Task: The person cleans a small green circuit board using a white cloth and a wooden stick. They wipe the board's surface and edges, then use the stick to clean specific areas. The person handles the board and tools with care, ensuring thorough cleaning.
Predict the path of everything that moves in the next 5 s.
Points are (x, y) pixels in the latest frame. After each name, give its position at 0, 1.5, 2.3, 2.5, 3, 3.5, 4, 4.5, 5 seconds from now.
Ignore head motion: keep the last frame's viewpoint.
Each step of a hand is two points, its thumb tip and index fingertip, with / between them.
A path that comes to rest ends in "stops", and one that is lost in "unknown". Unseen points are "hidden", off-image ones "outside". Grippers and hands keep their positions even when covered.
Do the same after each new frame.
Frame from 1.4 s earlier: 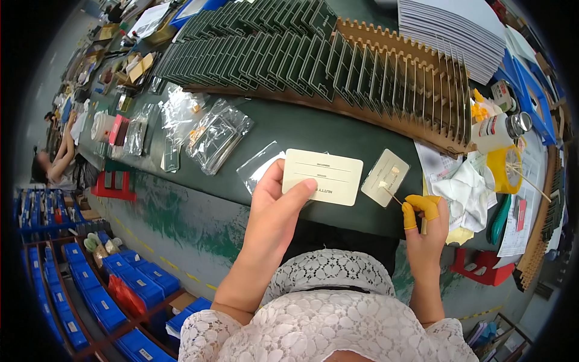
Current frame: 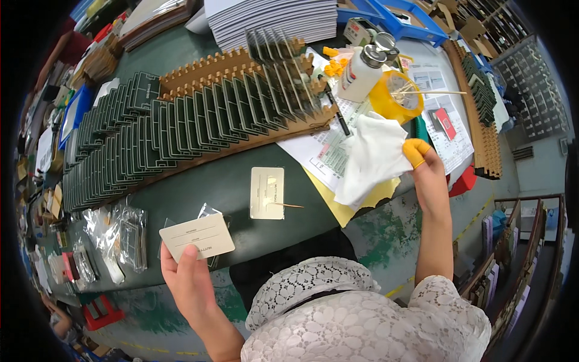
green and cream card-shaped board: (197, 238) (211, 237) (205, 237) (206, 240) (238, 235) (240, 236) (239, 239) (251, 251) (249, 251)
white cloth: (374, 158) (419, 150) (436, 154) (434, 146) (395, 72) (398, 82) (383, 103) (295, 183) (256, 196)
left hand: (188, 248)/(176, 224) (202, 245)/(190, 221) (197, 246)/(187, 222) (198, 249)/(188, 228) (228, 240)/(220, 228) (232, 240)/(229, 231) (229, 246)/(227, 228) (249, 257)/(239, 248) (250, 257)/(239, 247)
right hand: (404, 150)/(400, 143) (453, 134)/(418, 118) (469, 118)/(436, 108) (454, 120)/(442, 104) (403, 71)/(392, 56) (405, 67)/(394, 52) (399, 101)/(384, 80) (315, 210)/(303, 201) (287, 226)/(288, 227)

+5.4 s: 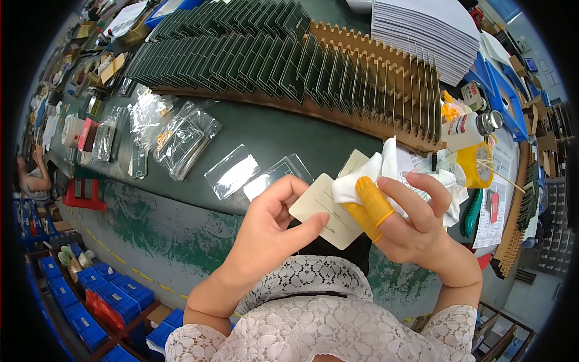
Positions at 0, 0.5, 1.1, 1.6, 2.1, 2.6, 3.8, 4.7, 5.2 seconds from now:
green and cream card-shaped board: (327, 212) (314, 191) (306, 179) (324, 199) (335, 215) (336, 211) (346, 229) (330, 216) (334, 220)
white cloth: (369, 174) (397, 188) (405, 205) (413, 198) (420, 193) (424, 191) (408, 193) (425, 198) (421, 206)
left hand: (326, 217)/(318, 203) (302, 191)/(299, 181) (294, 178)/(293, 163) (317, 199)/(313, 174) (336, 217)/(342, 197) (330, 220)/(323, 190) (348, 233)/(349, 216) (311, 232)/(325, 235) (325, 240)/(330, 240)
right hand: (370, 213)/(375, 214) (388, 215)/(392, 210) (407, 204)/(406, 182) (419, 196)/(417, 172) (429, 188)/(430, 164) (432, 190)/(435, 165) (412, 198)/(413, 172) (428, 191)/(428, 170) (426, 202)/(434, 180)

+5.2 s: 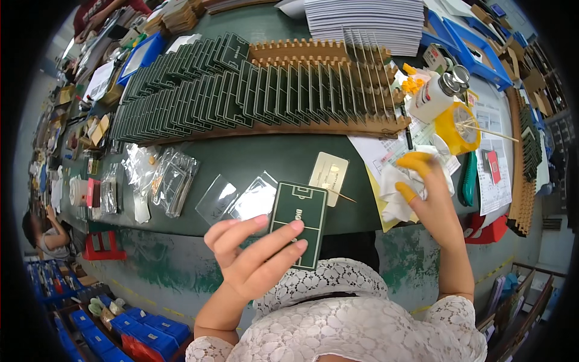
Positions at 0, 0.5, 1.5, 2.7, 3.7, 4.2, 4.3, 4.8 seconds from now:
green and cream card-shaped board: (298, 224) (322, 238) (284, 214) (288, 209) (268, 198) (254, 193) (254, 193) (251, 187)
white cloth: (398, 188) (403, 184) (400, 185) (403, 187) (447, 174) (451, 171) stops
left hand: (294, 245)/(297, 243) (315, 263)/(319, 260) (284, 215)/(275, 214) (291, 214)/(283, 210) (270, 205)/(263, 201) (255, 198)/(248, 194) (255, 197)/(248, 194) (252, 193)/(244, 189)
right hand: (405, 183)/(407, 158) (334, 226)/(327, 156) (406, 174)/(414, 156) (413, 190)/(413, 181) (474, 167)/(473, 147) (464, 165)/(471, 144) stops

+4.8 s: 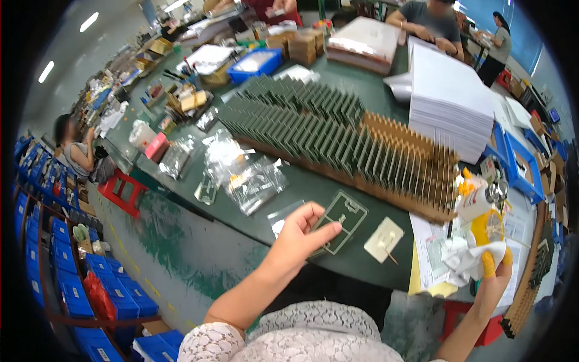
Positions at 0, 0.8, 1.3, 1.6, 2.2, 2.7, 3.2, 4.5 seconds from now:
green and cream card-shaped board: (339, 223) (328, 212) (326, 212) (325, 211) (324, 210) (324, 210) (306, 210) (327, 216)
white cloth: (475, 258) (470, 257) (472, 254) (470, 255) (470, 254) (470, 257) (477, 248) (495, 197)
left hand: (338, 227)/(333, 222) (327, 215)/(320, 211) (324, 216)/(319, 210) (324, 214)/(319, 209) (322, 214)/(317, 208) (322, 215)/(317, 206) (304, 211)/(302, 201) (325, 218)/(318, 214)
right hand: (484, 256)/(494, 243) (482, 250)/(489, 235) (480, 251)/(488, 235) (479, 249)/(486, 235) (480, 249)/(488, 233) (479, 254)/(488, 239) (483, 243)/(487, 232) (495, 206)/(497, 197)

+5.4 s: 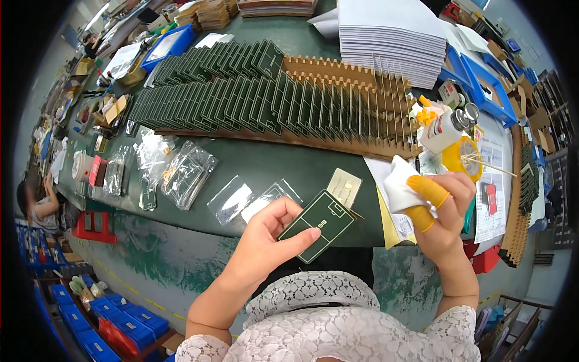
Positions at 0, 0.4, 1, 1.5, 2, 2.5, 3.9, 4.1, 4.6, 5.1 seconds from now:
green and cream card-shaped board: (316, 226) (324, 233) (327, 236) (324, 230) (324, 229) (306, 209) (312, 201) (313, 203) (326, 215) (332, 227)
white cloth: (403, 186) (380, 197) (358, 197) (381, 184) (356, 186) (382, 183) (452, 167) (455, 167) (465, 132) (449, 156)
left hand: (318, 231)/(307, 224) (327, 239)/(316, 231) (333, 240)/(324, 231) (328, 236)/(317, 229) (330, 231)/(318, 225) (305, 212)/(295, 211) (311, 209)/(305, 201) (315, 213)/(309, 198) (316, 219)/(313, 203) (327, 223)/(326, 211)
right hand: (404, 208)/(413, 198) (384, 219)/(389, 213) (367, 223)/(372, 223) (382, 206)/(387, 191) (364, 212)/(367, 215) (387, 201)/(387, 190) (464, 171)/(467, 157) (471, 170)/(473, 155) (472, 135)/(471, 128) (470, 163)/(470, 149)

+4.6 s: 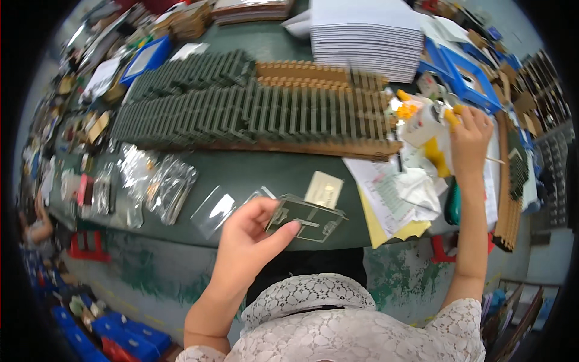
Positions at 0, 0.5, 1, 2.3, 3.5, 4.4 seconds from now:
green and cream card-shaped board: (306, 220) (312, 232) (328, 242) (304, 232) (273, 234) (271, 231)
white cloth: (445, 122) (430, 148) (361, 199) (418, 187) (428, 175) (410, 195)
left hand: (295, 225)/(292, 210) (307, 228)/(306, 217) (326, 240)/(322, 230) (299, 228)/(297, 217) (262, 230)/(260, 212) (257, 224)/(258, 205)
right hand: (453, 125)/(452, 117) (452, 154)/(450, 139) (375, 218)/(380, 224) (433, 187)/(437, 172) (442, 168)/(444, 149) (439, 167)/(436, 160)

